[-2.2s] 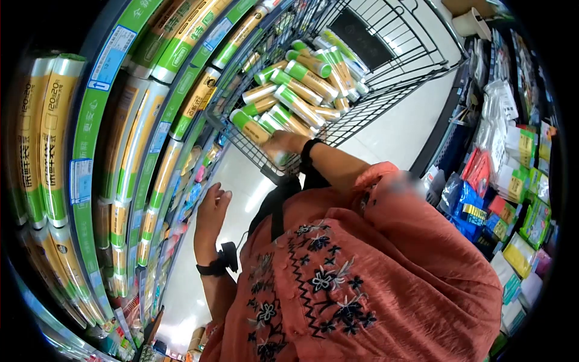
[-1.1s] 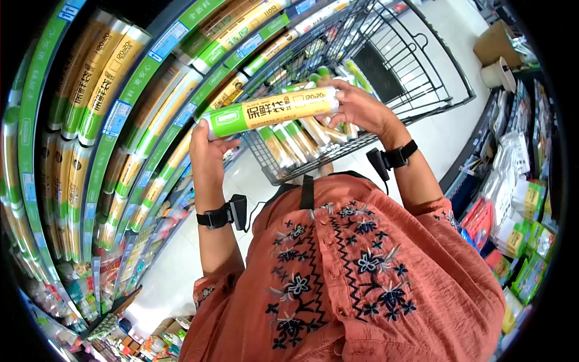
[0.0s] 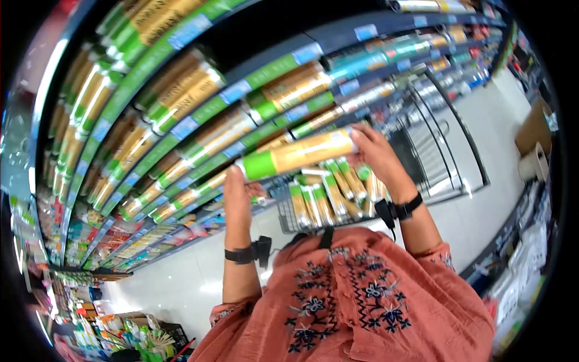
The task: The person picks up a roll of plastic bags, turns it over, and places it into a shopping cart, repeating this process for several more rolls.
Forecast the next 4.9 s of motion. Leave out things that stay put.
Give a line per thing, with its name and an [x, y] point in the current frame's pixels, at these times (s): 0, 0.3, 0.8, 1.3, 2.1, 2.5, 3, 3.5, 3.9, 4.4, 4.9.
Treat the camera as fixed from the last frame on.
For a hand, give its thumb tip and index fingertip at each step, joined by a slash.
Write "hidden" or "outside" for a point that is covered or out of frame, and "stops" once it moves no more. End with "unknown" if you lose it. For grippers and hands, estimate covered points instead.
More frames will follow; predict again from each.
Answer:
long green and yellow roll of plastic bags: [297, 154] [276, 145] [229, 138] [210, 132] [196, 129] [199, 125] [202, 125] [190, 131] [181, 135] [172, 141] [175, 125]
left hand: [232, 167]/[249, 168] [213, 167]/[228, 163] [173, 170]/[190, 162] [163, 165]/[173, 153] [150, 156]/[156, 145] [153, 151]/[161, 142] [157, 150]/[164, 142] [152, 156]/[156, 148] [146, 159]/[152, 152] [141, 165]/[146, 157] [140, 153]/[146, 144]
right hand: [354, 131]/[347, 132] [335, 114]/[329, 123] [282, 91]/[283, 106] [255, 91]/[258, 90] [238, 98]/[245, 93] [240, 93]/[248, 92] [248, 89]/[251, 89] [231, 92]/[233, 94] [219, 99]/[220, 101] [205, 108]/[208, 108] [218, 88]/[220, 86]

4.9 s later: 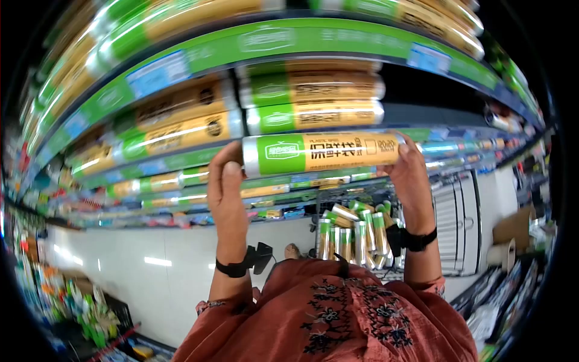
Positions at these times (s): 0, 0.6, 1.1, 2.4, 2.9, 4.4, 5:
long green and yellow roll of plastic bags: [321, 152] [448, 122] [408, 68] hidden hidden hidden hidden
wire shopping cart: [394, 226] [394, 226] [394, 226] [394, 226] [404, 239] [426, 239] [432, 231]
left hand: [229, 162]/[235, 145] [260, 151]/[265, 140] [254, 175]/[262, 164] [284, 198]/[288, 191] [347, 230]/[342, 227] [359, 264]/[349, 260] [362, 253]/[348, 245]
right hand: [403, 145]/[389, 132] [481, 165]/[471, 156] [436, 70]/[425, 70] [451, 105]/[430, 107] [409, 259]/[410, 256] [408, 277]/[412, 274] [421, 268]/[425, 264]

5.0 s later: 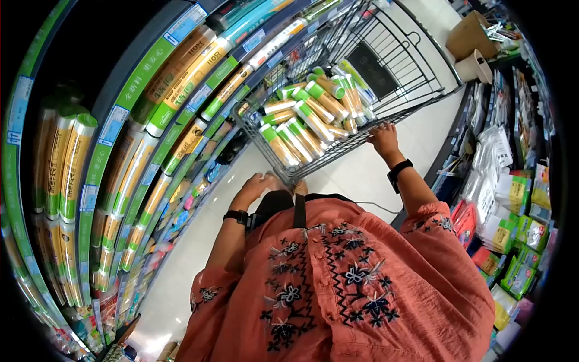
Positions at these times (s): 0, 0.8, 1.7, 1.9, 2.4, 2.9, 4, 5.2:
short green and yellow roll of plastic bags: hidden hidden [335, 68] [329, 66] [221, 105] [167, 56] [176, 83] [173, 83]
wire shopping cart: [342, 98] [347, 67] stops
left hand: [273, 178]/[261, 175] [241, 190]/[242, 197] [249, 196]/[249, 202] [242, 169]/[238, 172] [264, 129]/[224, 110] [172, 114]/[149, 84] [128, 141]/[141, 118] [112, 89]/[113, 75]
right hand: [368, 141]/[370, 134] [355, 98]/[359, 93] [340, 60]/[338, 68] [342, 60]/[338, 69] [276, 117]/[262, 110] [226, 47]/[223, 43] [223, 13]/[221, 34] [222, 87]/[206, 80]

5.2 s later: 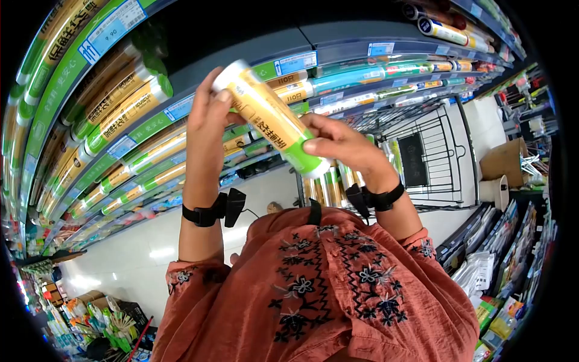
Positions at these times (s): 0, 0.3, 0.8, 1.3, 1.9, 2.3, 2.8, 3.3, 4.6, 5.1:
short green and yellow roll of plastic bags: [270, 119] [303, 104] [309, 92] [290, 108] [282, 112] [277, 115] [254, 114] [243, 121] [224, 117] [226, 116]
left hand: [224, 91]/[223, 72] [257, 114]/[252, 89] [281, 149]/[268, 118] [244, 140]/[233, 115] [231, 137]/[221, 121] [227, 138]/[219, 128] [204, 145]/[201, 131] [191, 142]/[172, 124] [171, 132]/[145, 115] [173, 132]/[146, 114]
right hand: [303, 147]/[289, 127] [308, 134]/[286, 106] [300, 124]/[284, 100] [335, 94]/[325, 80] [335, 100]/[326, 88] [333, 102]/[324, 89] [312, 101]/[304, 89] [299, 113]/[296, 106] [285, 111]/[283, 101] unknown

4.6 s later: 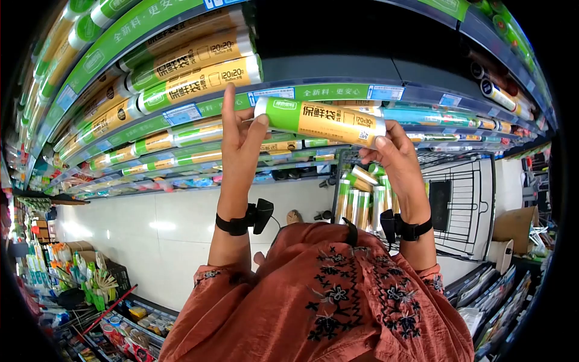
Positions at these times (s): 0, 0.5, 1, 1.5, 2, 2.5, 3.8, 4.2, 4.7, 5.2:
short green and yellow roll of plastic bags: [320, 122] [322, 122] [319, 124] [323, 129] [323, 128] [311, 128] [267, 138] stops
left hand: [261, 118]/[231, 89] [264, 118]/[232, 89] [262, 121]/[231, 90] [270, 131]/[251, 101] [268, 128]/[244, 95] [258, 128]/[227, 98] [214, 137]/[188, 116] stops

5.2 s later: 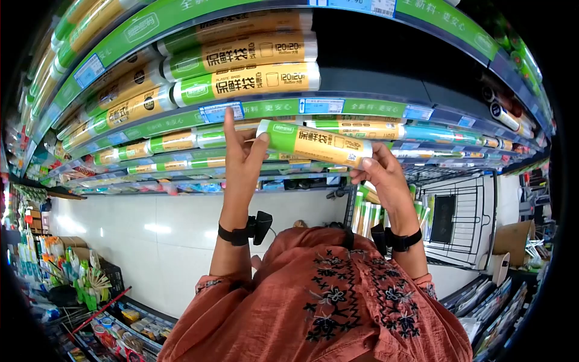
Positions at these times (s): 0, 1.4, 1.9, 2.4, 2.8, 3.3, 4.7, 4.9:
short green and yellow roll of plastic bags: [315, 144] [343, 138] [359, 137] [370, 133] [373, 135] [371, 136] [386, 129] [389, 119]
left hand: [264, 137]/[231, 110] [283, 140]/[283, 123] [303, 141]/[298, 119] [321, 139]/[309, 109] [327, 138]/[318, 109] [328, 141]/[316, 111] [336, 138]/[324, 109] [340, 132]/[327, 100]
right hand: [365, 157]/[360, 149] [396, 147]/[387, 133] [408, 148]/[401, 132] [416, 147]/[409, 130] [418, 150]/[412, 135] [415, 151]/[409, 136] [428, 141]/[419, 128] [429, 132]/[422, 120]

